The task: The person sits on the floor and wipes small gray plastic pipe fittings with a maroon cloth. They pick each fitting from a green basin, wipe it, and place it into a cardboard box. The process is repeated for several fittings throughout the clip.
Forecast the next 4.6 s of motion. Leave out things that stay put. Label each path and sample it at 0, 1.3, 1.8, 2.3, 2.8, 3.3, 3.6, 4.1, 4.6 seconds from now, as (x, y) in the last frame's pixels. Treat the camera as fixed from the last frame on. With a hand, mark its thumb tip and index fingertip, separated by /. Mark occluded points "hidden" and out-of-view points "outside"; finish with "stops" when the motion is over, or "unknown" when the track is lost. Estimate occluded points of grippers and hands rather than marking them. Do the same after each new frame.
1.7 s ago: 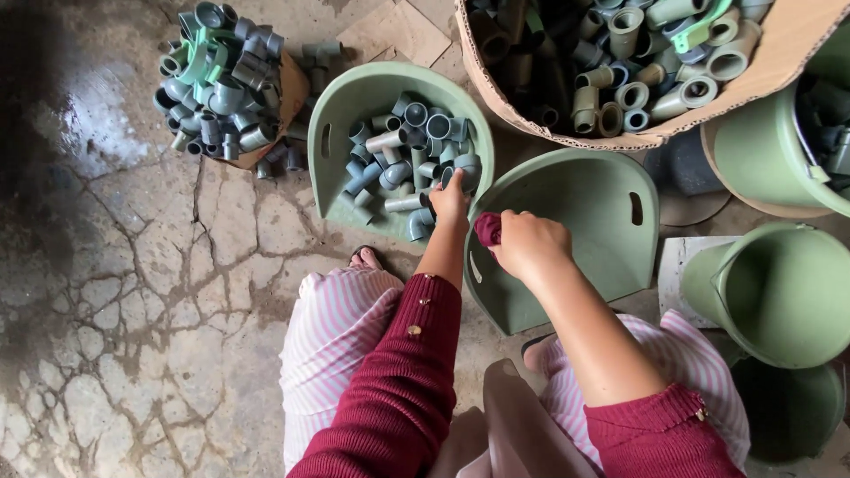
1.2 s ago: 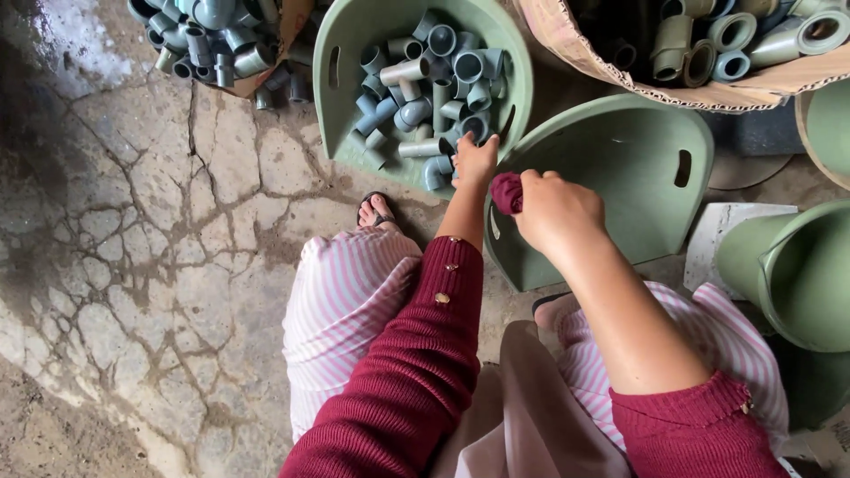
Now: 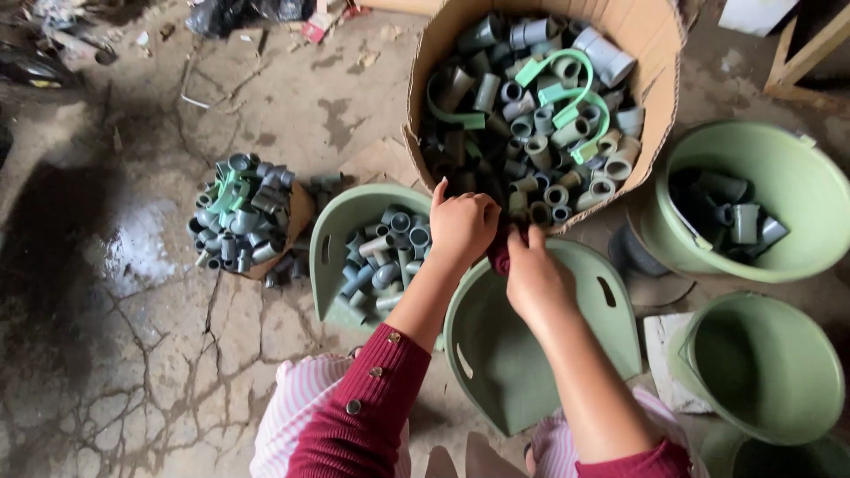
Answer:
maroon cloth: (501, 252) (512, 262) (428, 296) (437, 301) (433, 303) (441, 297) (468, 273) (457, 274) (464, 288)
gray plastic pipe fitting: hidden (466, 286) (447, 274) (430, 286) (445, 279) (441, 281) (437, 285) (425, 278) (443, 280)
left hand: (497, 209)/(491, 212) (466, 296)/(476, 286) (443, 279)/(452, 282) (422, 290)/(421, 304) (435, 287)/(451, 293) (431, 288)/(448, 297) (423, 292)/(437, 301) (406, 280)/(409, 288) (413, 271)/(434, 274)
right hand: (518, 273)/(511, 232) (561, 248)/(536, 219) (415, 323)/(407, 270) (428, 323)/(415, 276) (409, 314)/(413, 277) (417, 290)/(418, 268) (443, 270)/(454, 245) (435, 280)/(440, 256) (444, 301)/(443, 268)

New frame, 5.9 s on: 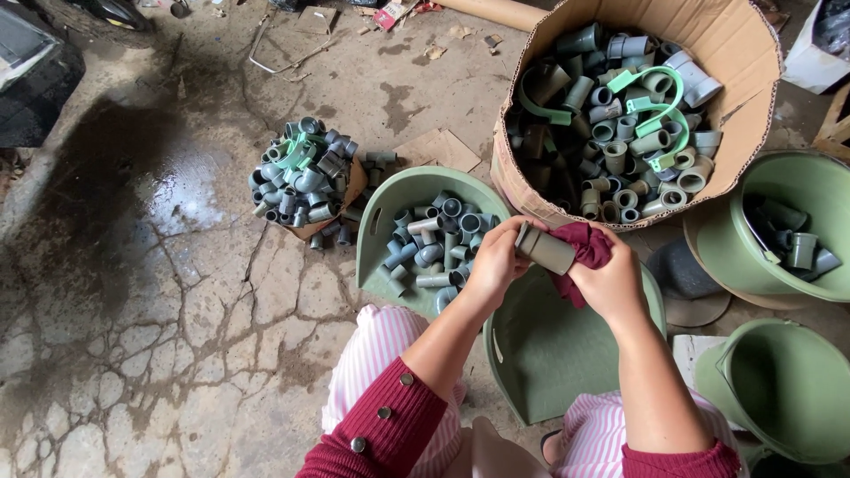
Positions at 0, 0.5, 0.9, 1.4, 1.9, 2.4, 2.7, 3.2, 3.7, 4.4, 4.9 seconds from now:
maroon cloth: (584, 252) (600, 224) (577, 247) (585, 256) (603, 250) (556, 249) (597, 239) (564, 256) (565, 253) (604, 263) (597, 253)
gray plastic pipe fitting: (546, 248) (546, 230) (534, 232) (538, 240) (560, 255) (536, 225) (558, 243) (543, 227) (534, 225) (564, 251) (548, 249)
left hand: (516, 244)/(547, 229) (519, 233)/(545, 205) (505, 233)/(527, 210) (522, 237)/(534, 244) (562, 237)/(568, 260) (532, 220)/(542, 218) (570, 247)/(568, 233) (537, 228)/(549, 227) (530, 227)/(529, 228) (535, 235)/(564, 228) (537, 240)/(561, 255)
right hand: (567, 256)/(572, 231) (601, 212)/(593, 219) (545, 243)/(557, 251) (555, 261)/(565, 241) (571, 257)/(588, 235) (537, 253)/(564, 207) (587, 231)/(591, 213) (551, 253)/(567, 216) (545, 258)/(553, 253) (581, 240)/(588, 228) (572, 248)/(591, 228)

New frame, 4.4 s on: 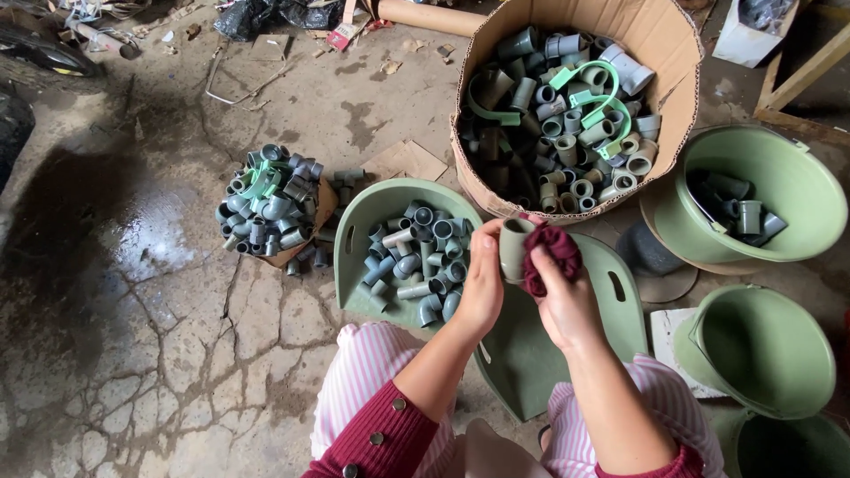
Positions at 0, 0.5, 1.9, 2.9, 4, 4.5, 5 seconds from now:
maroon cloth: (551, 255) (546, 246) (558, 252) (516, 255) (531, 254) (542, 268) (563, 239)
gray plastic pipe fitting: (515, 248) (503, 248) (521, 242) (502, 227) (507, 260) (504, 286) (490, 230)
left hand: (485, 236)/(513, 225) (492, 240)/(517, 251) (513, 241)/(504, 217) (490, 230)/(510, 231) (513, 260)/(510, 237) (513, 247)/(525, 269) (476, 218)/(508, 234)
right hand: (526, 236)/(534, 223) (522, 244)/(538, 222) (510, 266)/(526, 233) (499, 260)/(525, 210) (528, 254)/(527, 243) (520, 270)/(528, 262) (597, 224)/(565, 206)

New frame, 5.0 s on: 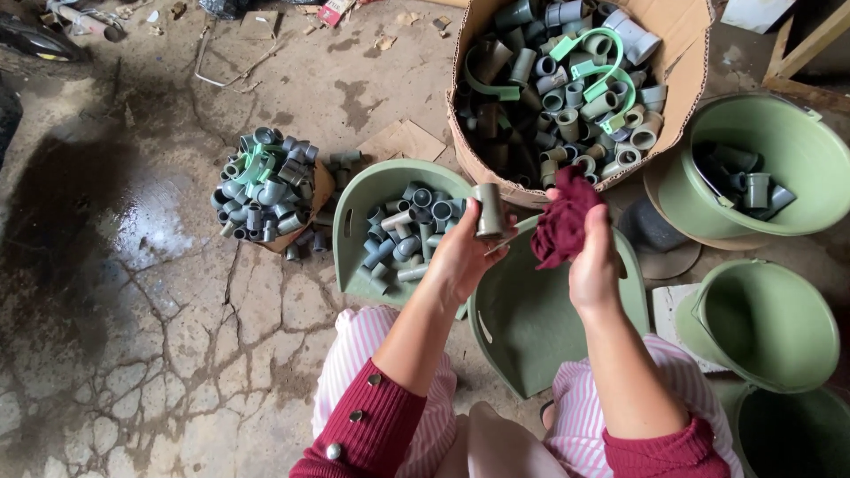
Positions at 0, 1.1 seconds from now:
maroon cloth: (564, 219) (545, 255)
gray plastic pipe fitting: (489, 211) (506, 221)
left hand: (474, 199)/(507, 214) (506, 221)/(516, 223)
right hand: (600, 202)/(567, 184) (528, 234)/(535, 237)

